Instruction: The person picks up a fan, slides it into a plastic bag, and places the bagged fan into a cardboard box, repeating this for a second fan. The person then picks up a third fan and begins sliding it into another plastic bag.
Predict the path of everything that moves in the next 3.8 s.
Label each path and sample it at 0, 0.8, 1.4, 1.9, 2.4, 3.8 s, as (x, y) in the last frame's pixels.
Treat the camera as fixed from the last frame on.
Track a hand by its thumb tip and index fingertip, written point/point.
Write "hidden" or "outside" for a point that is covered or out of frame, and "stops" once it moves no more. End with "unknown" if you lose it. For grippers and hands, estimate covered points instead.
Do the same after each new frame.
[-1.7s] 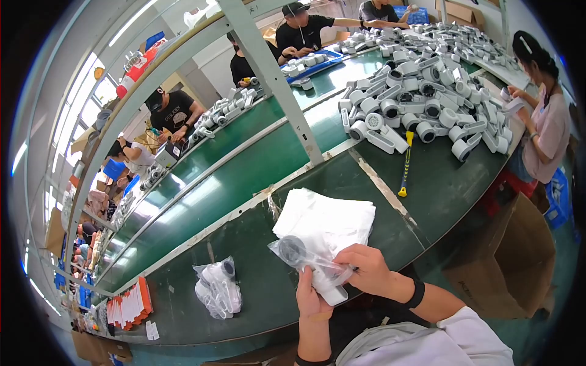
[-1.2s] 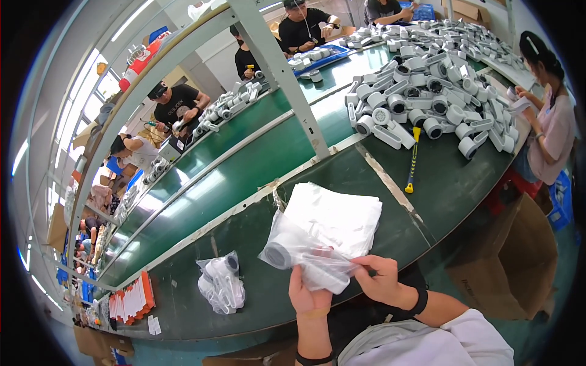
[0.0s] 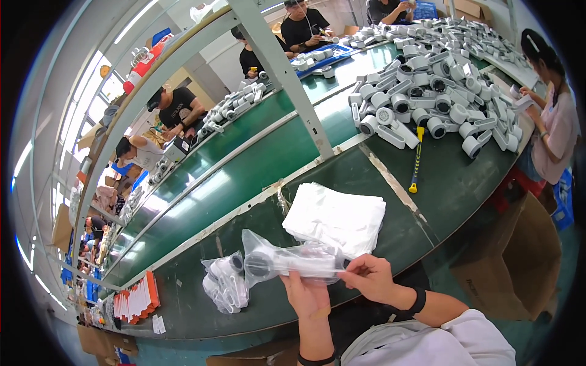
white handheld fan: (291, 264) (203, 306) (207, 295) (207, 293) (204, 298) (206, 292)
clear plastic bag: (291, 260) (203, 304) (204, 292) (204, 291) (201, 296) (204, 290)
left hand: (294, 268)/(282, 252) (208, 309)/(192, 307) (244, 289)/(222, 289) (245, 288)/(226, 293) (242, 290)/(223, 294) (241, 290)/(228, 291)
right hand: (341, 275)/(348, 272) (353, 291)/(356, 287) (354, 288)/(358, 286) (354, 290)/(358, 288) (354, 291)/(357, 290) (361, 280)/(366, 281)

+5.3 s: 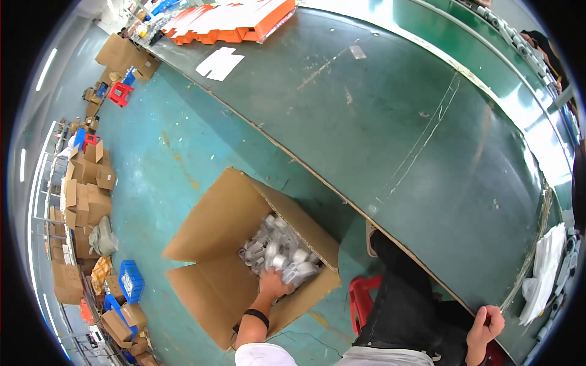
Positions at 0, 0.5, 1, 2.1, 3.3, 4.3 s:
left hand: (291, 283)/(280, 272) (313, 277)/(306, 264) (283, 257)/(276, 251) (492, 230)/(488, 227) (522, 303)/(527, 299) (534, 293)/(539, 290)
right hand: (482, 309)/(482, 312) (482, 314)/(481, 318) (468, 311)/(471, 315) (502, 326)/(502, 324) unknown

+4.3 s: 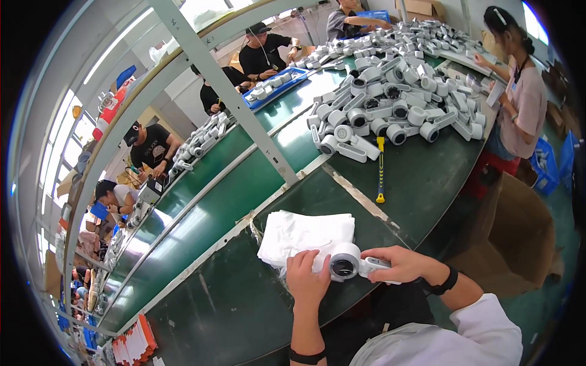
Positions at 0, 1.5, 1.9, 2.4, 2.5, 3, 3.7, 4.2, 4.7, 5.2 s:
white handheld fan: (359, 264) (356, 269) (349, 265) (340, 263) (341, 261) (343, 263) (269, 298) (229, 319) (221, 318) (223, 317)
clear plastic bag: (306, 249) (316, 260) (319, 258) (330, 261) (333, 261) (344, 267) (271, 294) (228, 317) (220, 317) (221, 316)
white handheld fan: (355, 141) (355, 141) (355, 141) (355, 141) (355, 141) (355, 141) (355, 141) (355, 141) (355, 144) (373, 142)
left hand: (319, 259)/(318, 252) (322, 268)/(320, 264) (320, 272)/(318, 270) (352, 288)/(353, 283) (354, 293)/(357, 286) (333, 289)/(324, 280) (272, 305)/(266, 295) (239, 328)/(226, 328) (234, 329)/(216, 331) (337, 269)/(331, 263)
right hand: (370, 276)/(360, 259) (364, 275)/(358, 233) (357, 272)/(343, 248) (350, 273)/(346, 239) (349, 273)/(344, 241) (348, 260)/(340, 248) (342, 286)/(341, 283) (373, 223)/(370, 214) (370, 158)/(371, 146) (387, 166)/(381, 156)

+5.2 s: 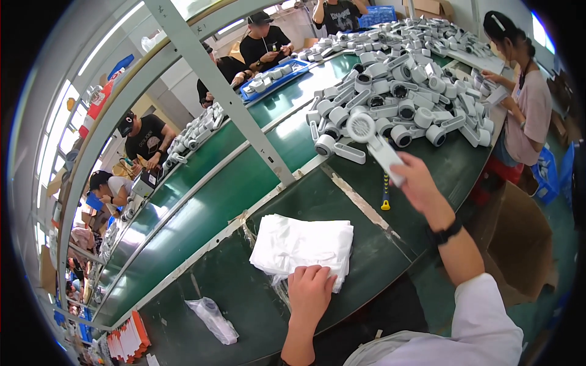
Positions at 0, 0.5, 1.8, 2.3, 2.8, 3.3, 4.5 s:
white handheld fan: (375, 145) (374, 249) (356, 284) (356, 283) (350, 284) (344, 276) (313, 294)
clear plastic bag: (302, 253) (300, 255) (309, 267) (317, 268) (321, 273) (326, 269) (312, 280)
left hand: (331, 278)/(326, 272) (322, 268)/(321, 265) (325, 288)/(320, 274) (325, 290)/(323, 277) (321, 298)/(326, 286) (340, 295)/(344, 284) (304, 291)/(318, 276)
right hand: (389, 171)/(383, 160) (372, 274)/(366, 253) (360, 282)/(341, 262) (363, 283)/(348, 261) (358, 285)/(341, 264) (352, 287)/(347, 257) (347, 281)/(343, 272)

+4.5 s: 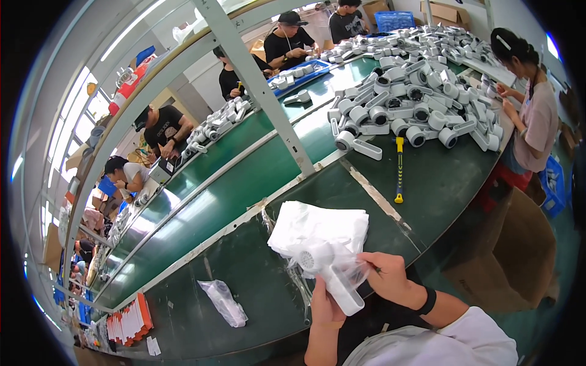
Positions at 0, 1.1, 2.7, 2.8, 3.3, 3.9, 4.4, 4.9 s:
white handheld fan: (330, 274) (319, 267) (306, 273) (305, 272) (297, 275) (284, 285) (255, 305) (211, 319)
clear plastic bag: (328, 263) (311, 261) (303, 267) (304, 267) (306, 270) (294, 279) (258, 302) (208, 316)
left hand: (319, 274)/(333, 261) (306, 286)/(313, 263) (337, 289)/(313, 271) (335, 289)/(309, 269) (291, 283)/(302, 269) (287, 288)/(281, 276) (256, 310)/(250, 300) (220, 326)/(204, 323)
right hand: (361, 265)/(358, 256) (351, 275)/(341, 274) (348, 269)/(346, 260) (339, 270)/(342, 250) (348, 274)/(342, 264) (329, 291)/(330, 269) (340, 299)/(339, 297) (347, 296)/(348, 294)

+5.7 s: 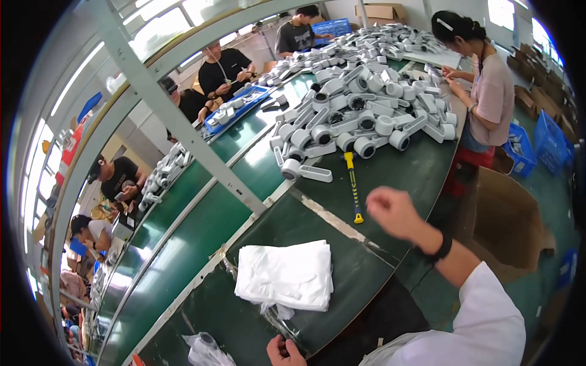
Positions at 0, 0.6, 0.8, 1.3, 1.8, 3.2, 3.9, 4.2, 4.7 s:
white handheld fan: (407, 133) (409, 135) (410, 134) (402, 115) (368, 251) (352, 297) (341, 296) (338, 292) (328, 296)
clear plastic bag: hidden hidden hidden hidden (287, 276) (297, 284) (300, 285) (301, 285) (316, 291)
left hand: (288, 341)/(281, 338) (294, 337)/(289, 336) (294, 337)/(290, 336) (312, 321)/(300, 315) (319, 285)/(315, 282) (323, 297)/(314, 283) (316, 307)/(307, 292) (318, 302)/(301, 292) (342, 309)/(346, 304)
right hand: (371, 205)/(370, 202) (407, 130)/(399, 115) (411, 129)/(399, 116) (409, 133)/(404, 123) (373, 264)/(363, 254) (363, 298)/(350, 263) (352, 299)/(338, 275) (349, 297)/(339, 273) (346, 300)/(339, 261)

